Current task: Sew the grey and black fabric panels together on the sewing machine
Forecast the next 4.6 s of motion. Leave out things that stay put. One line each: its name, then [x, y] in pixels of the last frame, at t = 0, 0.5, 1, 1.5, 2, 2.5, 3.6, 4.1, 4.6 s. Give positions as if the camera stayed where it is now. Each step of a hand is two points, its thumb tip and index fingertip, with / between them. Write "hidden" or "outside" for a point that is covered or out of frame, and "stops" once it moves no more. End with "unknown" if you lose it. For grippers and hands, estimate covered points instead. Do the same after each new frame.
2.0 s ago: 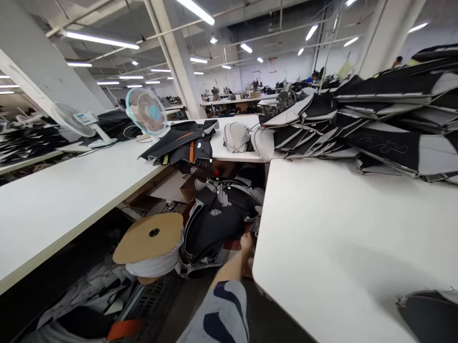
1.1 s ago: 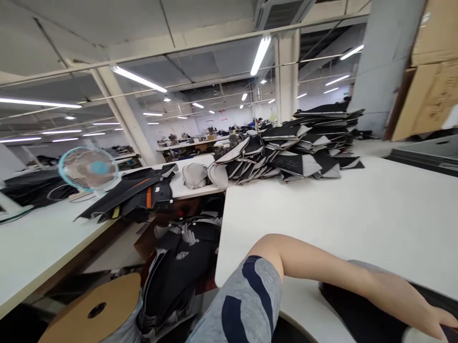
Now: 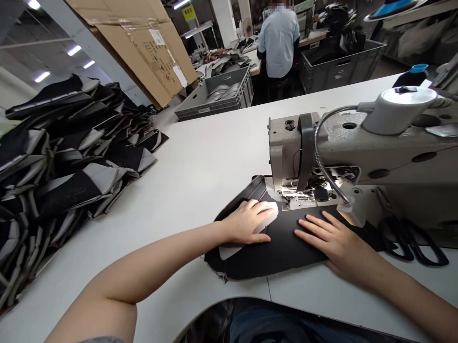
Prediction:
black and grey fabric panel: [286, 240] [289, 242] [290, 244] [294, 240] [292, 237] [292, 239] [294, 232] [291, 224] [280, 231]
left hand: [267, 237]/[274, 213] [261, 227]/[282, 214] [260, 216]/[285, 209] [264, 213]/[288, 207] [265, 214]/[288, 206] [268, 214]/[286, 208] [284, 205]/[289, 209] [277, 209]/[285, 208] [269, 207]/[256, 197]
right hand: [332, 242]/[300, 234] [341, 244]/[309, 224] [311, 246]/[289, 246] [315, 241]/[293, 241] [300, 257]/[283, 245] [303, 253]/[283, 248] [266, 241]/[257, 229] unknown

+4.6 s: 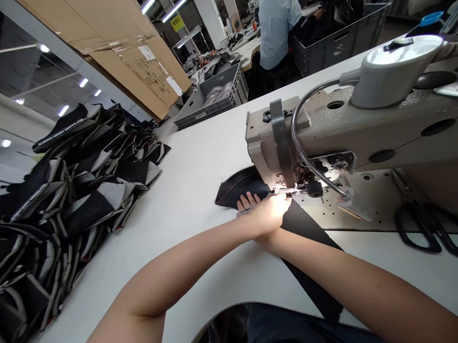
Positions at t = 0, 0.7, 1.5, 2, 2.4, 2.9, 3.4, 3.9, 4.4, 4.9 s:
black and grey fabric panel: [290, 227] [287, 228] [280, 225] [275, 223] [264, 205] [264, 197] [261, 186] [260, 169] [261, 159] [258, 155]

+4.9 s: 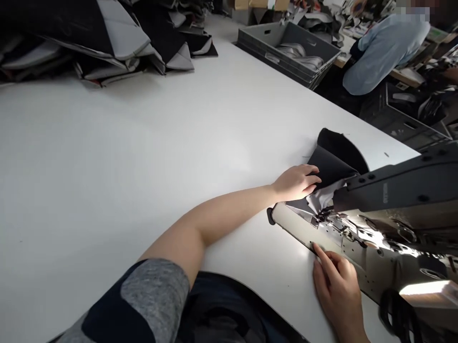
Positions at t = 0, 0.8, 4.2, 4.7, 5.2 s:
black and grey fabric panel: [333, 167] hidden hidden hidden [246, 278]
right hand: [318, 263]/[315, 243] [310, 262]/[303, 244] unknown

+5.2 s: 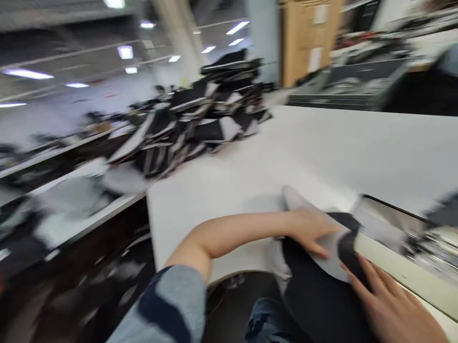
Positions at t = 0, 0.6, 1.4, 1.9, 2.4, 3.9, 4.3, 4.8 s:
black and grey fabric panel: [322, 281] [380, 303] [393, 316] [390, 315] [388, 320] [416, 319] [411, 310] [411, 295]
left hand: [328, 257]/[336, 234] [370, 256]/[391, 245] [378, 268]/[421, 258] [379, 266]/[421, 259] [378, 269]/[412, 264] [416, 265]/[418, 268] [404, 254]/[418, 264] [422, 252]/[431, 258]

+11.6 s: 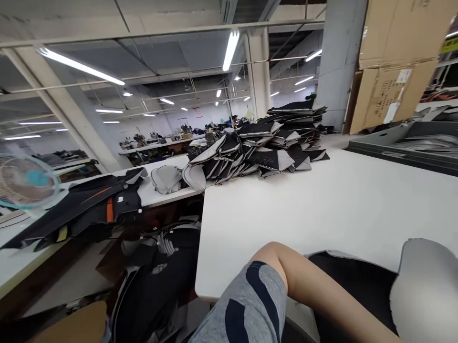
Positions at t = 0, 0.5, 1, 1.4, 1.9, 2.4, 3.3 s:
black and grey fabric panel: hidden hidden [389, 333] outside outside outside outside

